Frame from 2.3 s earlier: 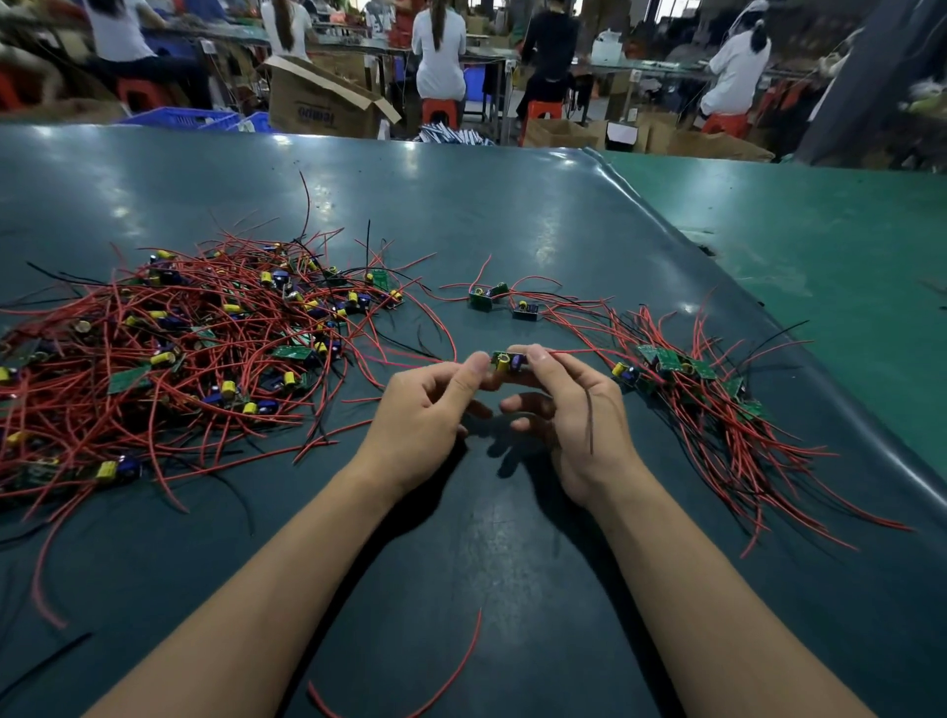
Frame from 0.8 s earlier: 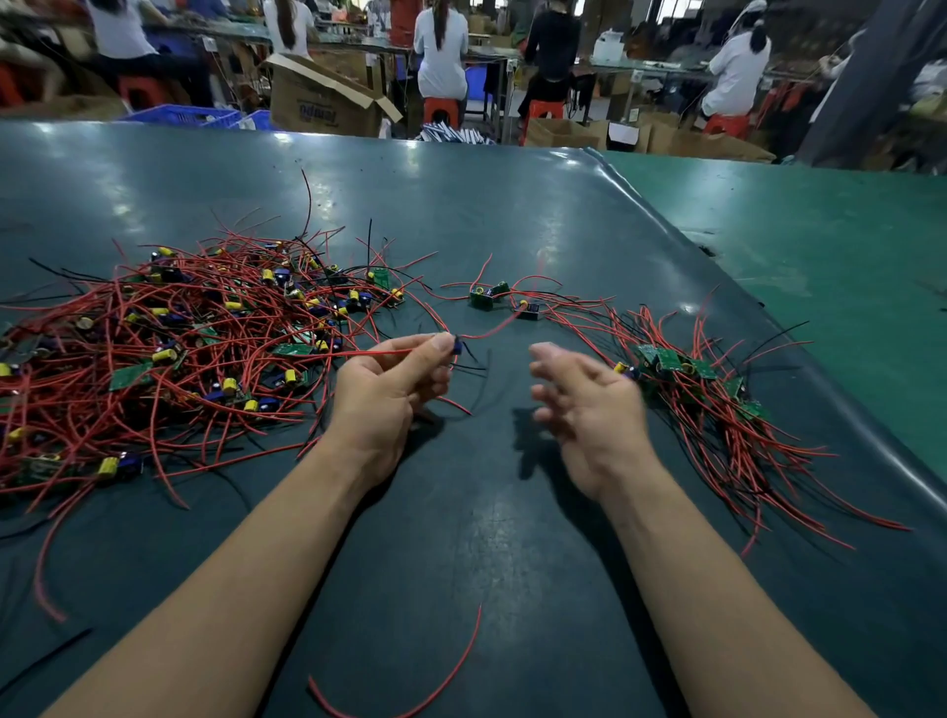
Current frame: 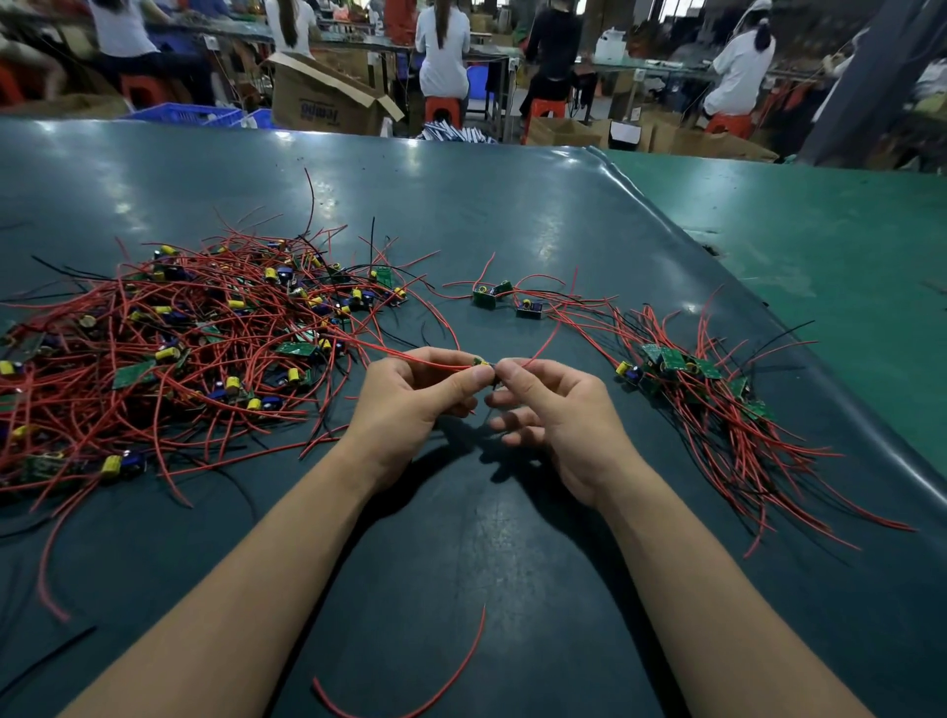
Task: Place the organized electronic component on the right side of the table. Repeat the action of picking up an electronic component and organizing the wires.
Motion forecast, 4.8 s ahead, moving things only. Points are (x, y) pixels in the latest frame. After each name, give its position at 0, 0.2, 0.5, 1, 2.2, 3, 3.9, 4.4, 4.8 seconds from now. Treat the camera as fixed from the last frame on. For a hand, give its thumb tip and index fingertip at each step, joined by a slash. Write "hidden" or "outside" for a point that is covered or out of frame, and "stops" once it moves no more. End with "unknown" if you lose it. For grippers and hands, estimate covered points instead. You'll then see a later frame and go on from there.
small green circuit board with red and black wires: (485, 367) (478, 357) (499, 374) (464, 349) (465, 360) (498, 382) (524, 355) (670, 359) (704, 368)
left hand: (489, 375)/(481, 367) (479, 362)/(470, 354) (498, 380)/(494, 373) (462, 346)/(467, 346) (479, 366)/(464, 340) (487, 400)/(490, 374) (462, 356)/(463, 333) (338, 348)/(312, 326) (306, 338)/(289, 346)
right hand: (499, 365)/(495, 379) (502, 353)/(489, 392) (503, 360)/(493, 366) (548, 342)/(538, 357) (495, 379)/(478, 362) (515, 356)/(510, 370) (539, 341)/(531, 396) (687, 347)/(652, 365) (626, 336)/(600, 366)

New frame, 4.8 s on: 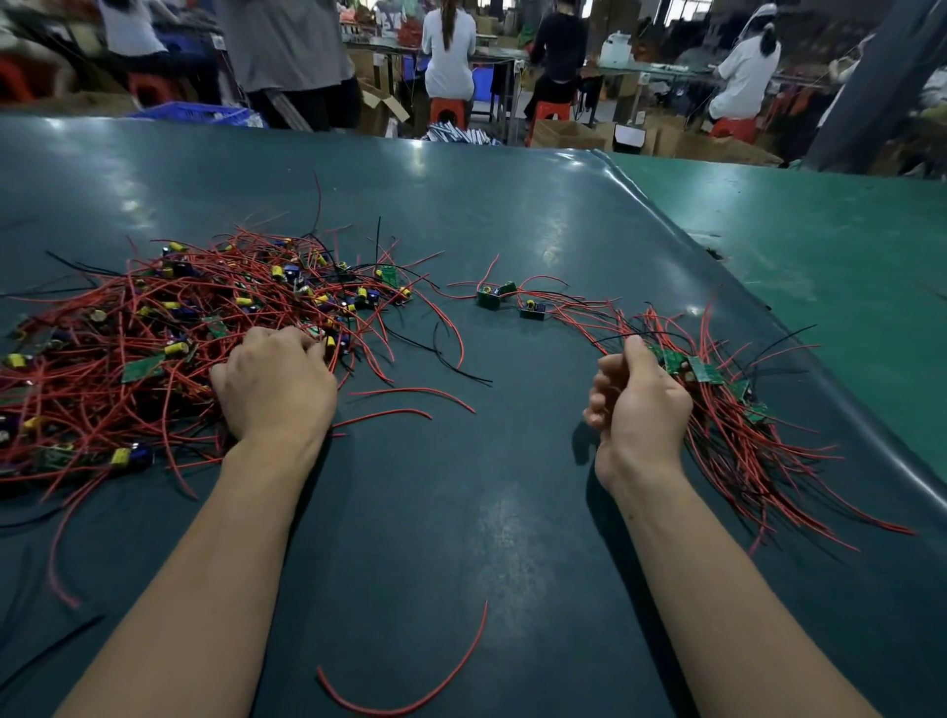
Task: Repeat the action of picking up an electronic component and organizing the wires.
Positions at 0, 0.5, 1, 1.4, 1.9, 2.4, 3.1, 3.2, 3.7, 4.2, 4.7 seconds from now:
small green circuit board with red and black wires: hidden (310, 325) (517, 378) (451, 340) (516, 362) (504, 355) (474, 342) (414, 328) (488, 373) (495, 370) (474, 341)
left hand: (312, 336)/(295, 344) (314, 324)/(293, 317) (501, 372)/(518, 341) (436, 330)/(438, 331) (465, 342)/(462, 350) (506, 364)/(495, 356) (476, 348)/(464, 338) (431, 327)/(413, 322) (518, 384)/(490, 360) (484, 342)/(502, 379) (474, 350)/(473, 337)
right hand: (629, 338)/(603, 366) (617, 337)/(593, 371) (534, 357)/(507, 346) (532, 352)/(503, 376) (532, 358)/(529, 358) (538, 347)/(528, 352) (643, 340)/(618, 346) (661, 342)/(634, 349) (484, 405)/(478, 342) (477, 383)/(470, 326) (474, 373)/(471, 335)

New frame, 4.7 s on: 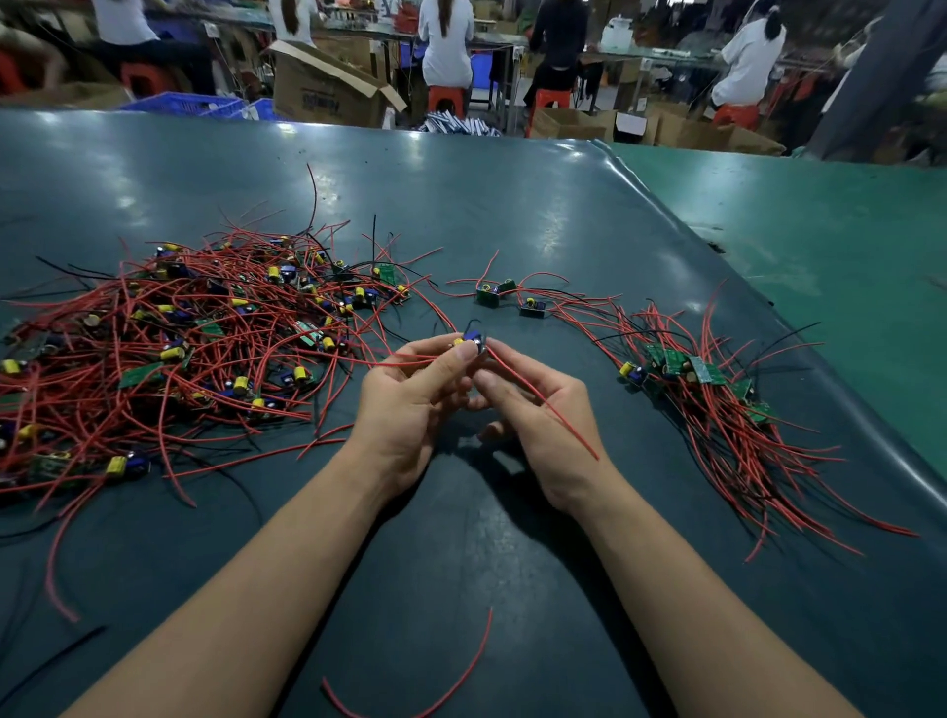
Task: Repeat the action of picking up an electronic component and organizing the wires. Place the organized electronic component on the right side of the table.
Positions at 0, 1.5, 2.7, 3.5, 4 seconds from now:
small green circuit board with red and black wires: (473, 343) (486, 350) (471, 369) (495, 360) (488, 355)
left hand: (474, 353)/(473, 339) (495, 364)/(486, 344) (468, 382)/(472, 362) (505, 376)/(491, 348) (473, 344)/(487, 364)
right hand: (474, 376)/(471, 338) (589, 321)/(582, 332) (511, 348)/(508, 362) (512, 361)/(497, 385) (484, 364)/(506, 361)

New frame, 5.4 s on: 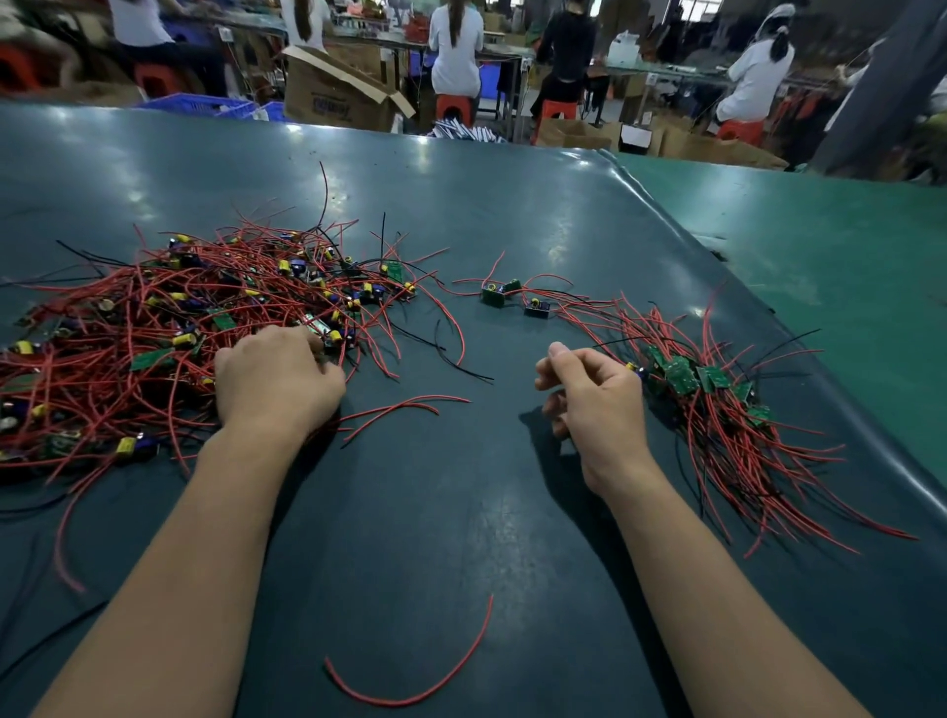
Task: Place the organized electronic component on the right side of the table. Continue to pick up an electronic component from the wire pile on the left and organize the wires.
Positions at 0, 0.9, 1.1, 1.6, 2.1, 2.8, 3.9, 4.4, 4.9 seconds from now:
small green circuit board with red and black wires: (317, 348) (516, 368) (504, 386) (496, 353) (499, 359) (495, 353) (438, 316) (464, 351) (480, 362)
left hand: (326, 358)/(313, 348) (488, 356)/(479, 341) (502, 362)/(502, 360) (493, 359)/(490, 348) (496, 371)/(486, 352) (489, 363)/(486, 344) (438, 326)/(429, 312) (476, 357)/(467, 336) (504, 376)/(489, 338)
right hand: (553, 344)/(540, 371) (516, 348)/(506, 350) (499, 358)/(501, 360) (539, 339)/(546, 343) (545, 338)/(531, 341) (613, 336)/(600, 336) (635, 330)/(632, 336) (473, 366)/(475, 344) (505, 348)/(503, 351)

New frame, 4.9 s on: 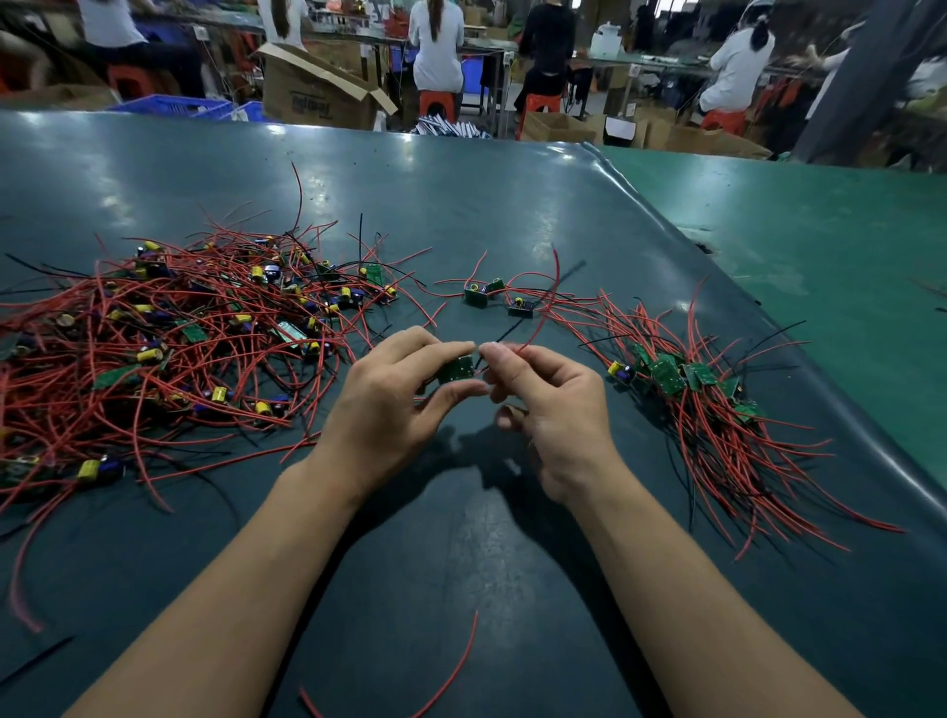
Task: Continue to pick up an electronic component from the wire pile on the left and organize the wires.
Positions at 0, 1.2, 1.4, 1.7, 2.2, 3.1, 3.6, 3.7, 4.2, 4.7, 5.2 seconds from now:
small green circuit board with red and black wires: (457, 369) (441, 351) (460, 377) (561, 320) (583, 350) (623, 406) stops
small green circuit board with red and black wires: (218, 395) (218, 395) (218, 395) (218, 395) (329, 376) (521, 343) (482, 363) (489, 364) (481, 358) (485, 373) (487, 387)
left hand: (484, 381)/(468, 342) (459, 354)/(454, 330) (470, 388)/(480, 329) (383, 325)/(387, 317) (285, 356)/(280, 358) (504, 383)/(495, 392) (469, 364)/(469, 342) (480, 373)/(482, 348) (481, 374)/(476, 364) (494, 385)/(487, 382) (488, 397)/(482, 402)
right hand: (484, 353)/(482, 356) (474, 359)/(459, 384) (467, 364)/(461, 392) (577, 312)/(563, 345) (612, 338)/(581, 354) (540, 326)/(515, 315) (496, 344)/(473, 352) (501, 341)/(469, 350) (502, 347)/(488, 355) (540, 336)/(537, 347) (556, 324)/(544, 316)

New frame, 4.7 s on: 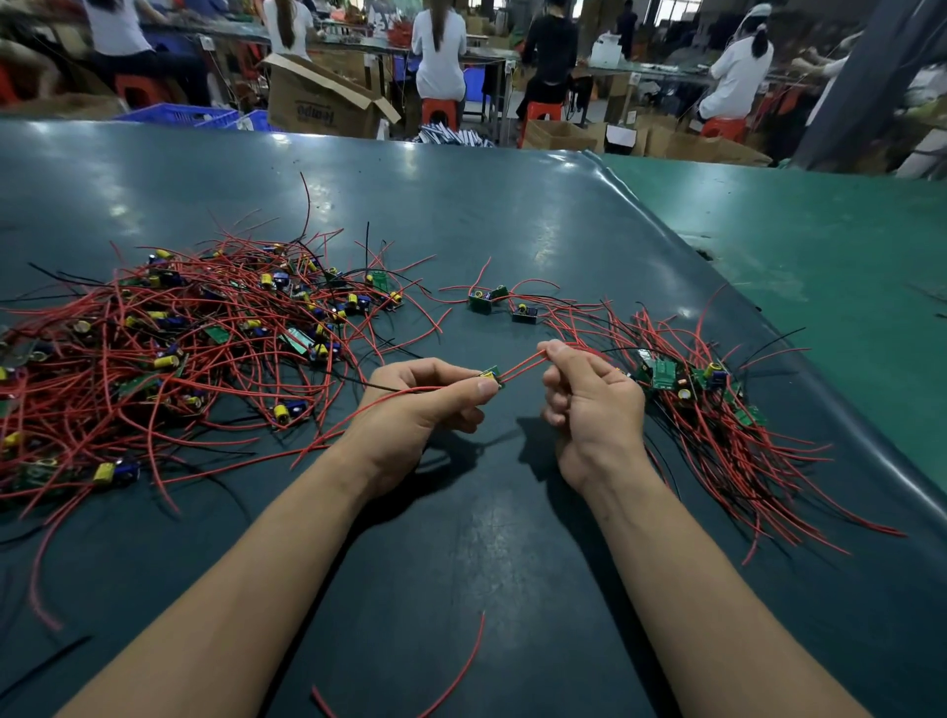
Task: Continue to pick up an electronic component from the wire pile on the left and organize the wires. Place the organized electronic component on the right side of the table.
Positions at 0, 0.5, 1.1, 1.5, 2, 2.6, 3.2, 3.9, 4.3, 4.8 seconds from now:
small green circuit board with red and black wires: (491, 379) (494, 392) (482, 395) (488, 386) (471, 372) (462, 364) (483, 353) (490, 375) (494, 376) (483, 357)
left hand: (500, 390)/(494, 387) (494, 402)/(488, 406) (478, 400)/(477, 406) (491, 395)/(485, 397) (464, 374)/(469, 380) (485, 377)/(448, 336) (481, 369)/(471, 337) (484, 387)/(475, 357) (487, 390)/(478, 359) (461, 367)/(463, 330)
right hand: (545, 343)/(542, 353) (560, 330)/(548, 323) (563, 345)/(549, 373) (510, 359)/(497, 369) (618, 327)/(602, 335) (468, 401)/(464, 337) (502, 341)/(468, 339) (554, 334)/(546, 343) (629, 330)/(622, 337) (470, 364)/(456, 402)

